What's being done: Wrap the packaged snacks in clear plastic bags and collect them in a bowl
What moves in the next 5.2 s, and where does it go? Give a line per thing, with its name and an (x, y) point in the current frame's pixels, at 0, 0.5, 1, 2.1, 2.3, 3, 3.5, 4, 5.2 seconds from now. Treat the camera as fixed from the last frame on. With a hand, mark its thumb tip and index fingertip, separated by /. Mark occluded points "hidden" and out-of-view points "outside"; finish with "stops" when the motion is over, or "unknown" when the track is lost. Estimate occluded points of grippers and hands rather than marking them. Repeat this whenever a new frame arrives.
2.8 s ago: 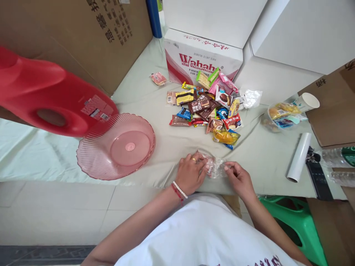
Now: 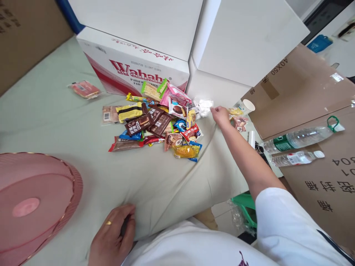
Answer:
clear plastic bag: (206, 107) (209, 134) (178, 177) (178, 189) (177, 189) (182, 186) (182, 182) (175, 184) (163, 194)
left hand: (133, 218)/(136, 210) (146, 209)/(152, 204) (181, 181)/(178, 183) (170, 183)/(170, 189) (158, 184)/(160, 188) (184, 208)/(181, 195) (173, 189)/(175, 193) (155, 182)/(152, 185) (152, 188)/(150, 181)
right hand: (211, 109)/(212, 113) (211, 137)/(215, 139) (190, 169)/(189, 172) (189, 180)/(189, 179) (196, 174)/(197, 173) (195, 174)/(198, 173) (200, 170)/(196, 166) (183, 184)/(185, 181) (184, 183)/(185, 183)

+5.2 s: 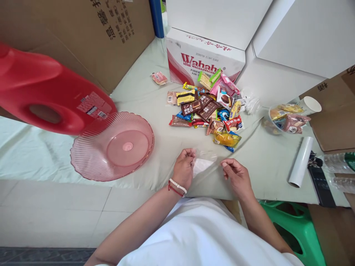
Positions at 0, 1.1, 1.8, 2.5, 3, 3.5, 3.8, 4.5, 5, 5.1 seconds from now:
clear plastic bag: (205, 164) (202, 164) (203, 164) (204, 184) (200, 180) (202, 162) (202, 163) (199, 164) (202, 169) (202, 169)
left hand: (195, 158)/(194, 153) (198, 156)/(196, 155) (189, 144)/(194, 152) (173, 139)/(180, 146) (182, 146)/(192, 146) (191, 149)/(177, 141) (192, 156)/(190, 163) (185, 152)/(179, 159) (176, 158)/(172, 166) (175, 159)/(173, 164)
right hand: (223, 163)/(222, 164) (214, 157)/(212, 157) (214, 167)/(216, 143) (237, 211)/(234, 208) (193, 166)/(191, 156) (213, 155)/(214, 156) (211, 155)/(213, 156) (224, 158)/(226, 160) (229, 156)/(231, 156) (228, 157)/(230, 157)

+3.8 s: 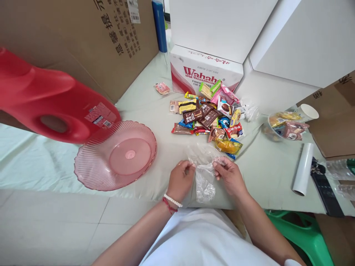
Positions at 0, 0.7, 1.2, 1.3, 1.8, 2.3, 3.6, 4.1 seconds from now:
clear plastic bag: (205, 171) (202, 172) (205, 177) (205, 177) (211, 180) (201, 172) (196, 179) (196, 179)
red and white snack packet: (234, 131) (234, 131) (234, 131) (234, 131) (234, 131) (234, 131) (213, 161) (197, 173)
left hand: (195, 163)/(192, 171) (188, 160)/(182, 167) (178, 166)/(174, 174) (177, 167)/(175, 172) (193, 179)/(196, 163) (190, 179)/(187, 160) (192, 183)/(183, 159) (192, 186)/(183, 160)
right hand: (213, 162)/(215, 163) (227, 165)/(228, 167) (231, 163)/(233, 164) (230, 165)/(232, 164) (230, 165)/(227, 155) (209, 201)/(201, 187) (220, 166)/(217, 158) (200, 181)/(195, 167)

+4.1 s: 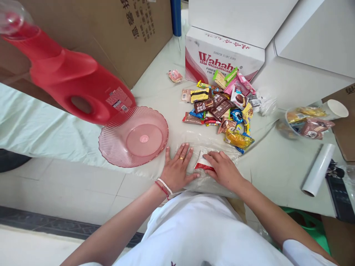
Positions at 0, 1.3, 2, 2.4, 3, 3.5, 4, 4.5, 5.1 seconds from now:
clear plastic bag: (204, 166) (204, 160) (202, 156) (191, 158) (186, 155) (184, 159) (195, 167) (199, 168) (209, 165)
red and white snack packet: (205, 161) (208, 166) (208, 166) (197, 167) (201, 164) (199, 166) (195, 165) (196, 167) (201, 161)
left hand: (199, 173)/(193, 148) (179, 185)/(186, 181) (178, 157)/(176, 155) (174, 177)/(177, 175) (196, 172)/(204, 163) (196, 168)/(200, 162) (168, 177)/(173, 170) (170, 175)/(173, 169) (197, 165)/(202, 161)
right hand: (207, 169)/(204, 155) (228, 193)/(223, 190) (222, 163)/(217, 161) (204, 163)/(201, 165) (201, 142)/(197, 136) (201, 157)/(196, 158) (199, 177)/(188, 174) (200, 177)/(189, 178) (217, 162)/(217, 154)

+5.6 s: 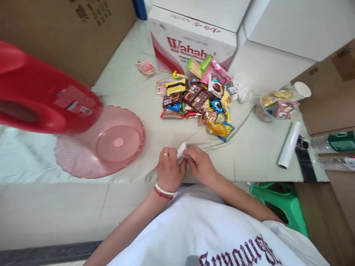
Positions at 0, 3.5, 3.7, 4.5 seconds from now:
clear plastic bag: (182, 152) (289, 94) stops
red and white snack packet: (181, 152) (289, 94) stops
clear plastic bag: hidden (245, 92) (248, 108) (205, 151)
left hand: (183, 157)/(181, 155) (173, 167)/(178, 166) (171, 167)/(175, 165) (200, 152)/(200, 155)
right hand: (189, 158)/(182, 158) (246, 98)/(244, 100) (247, 105)/(247, 113) (210, 153)/(210, 153)

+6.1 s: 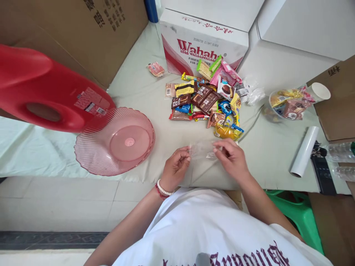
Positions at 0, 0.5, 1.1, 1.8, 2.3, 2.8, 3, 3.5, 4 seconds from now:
clear plastic bag: (202, 151) (196, 156) (203, 156) (200, 160) (195, 164) (195, 160) (194, 158) (188, 156) (187, 159)
left hand: (191, 158)/(190, 160) (181, 154)/(187, 154) (182, 151)/(180, 154) (191, 158)/(186, 150) (182, 151)/(181, 157) (181, 151)/(185, 159) (180, 149)/(187, 151) (164, 149)/(180, 146) (165, 158)/(182, 149)
right hand: (215, 150)/(212, 145) (201, 152)/(195, 153) (209, 166)/(201, 166) (205, 154)/(207, 152) (214, 160)/(217, 152) (217, 134)/(215, 138) (208, 140)/(210, 136) (203, 158)/(203, 158) (192, 163)/(193, 166)

